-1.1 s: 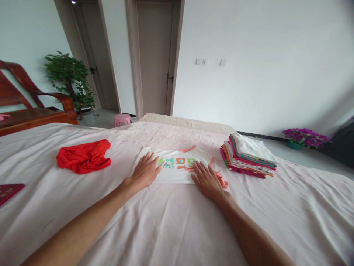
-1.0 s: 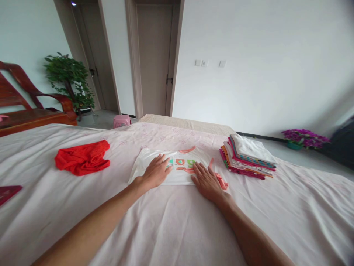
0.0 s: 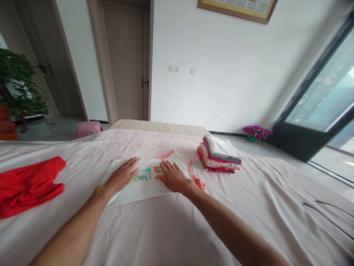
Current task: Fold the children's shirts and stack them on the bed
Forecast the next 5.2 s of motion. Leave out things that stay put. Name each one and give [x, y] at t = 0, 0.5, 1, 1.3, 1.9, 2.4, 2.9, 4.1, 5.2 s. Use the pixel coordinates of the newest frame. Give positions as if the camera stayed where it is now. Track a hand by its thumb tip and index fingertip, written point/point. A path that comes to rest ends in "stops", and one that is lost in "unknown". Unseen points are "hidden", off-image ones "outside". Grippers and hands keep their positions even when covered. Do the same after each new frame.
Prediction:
white children's shirt with colorful print: [149, 180] [149, 180] [149, 180] [152, 175] [152, 176] [151, 175] [151, 176] [151, 184] [148, 188]
left hand: [137, 169]/[139, 159] [133, 167]/[131, 159] [132, 166]/[130, 159] [131, 166]/[130, 159] [131, 166]/[130, 159] [131, 165]/[130, 159] [122, 163]/[124, 157] [105, 184]/[109, 182] [110, 180]/[110, 176]
right hand: [159, 177]/[160, 164] [176, 161]/[176, 153] unknown

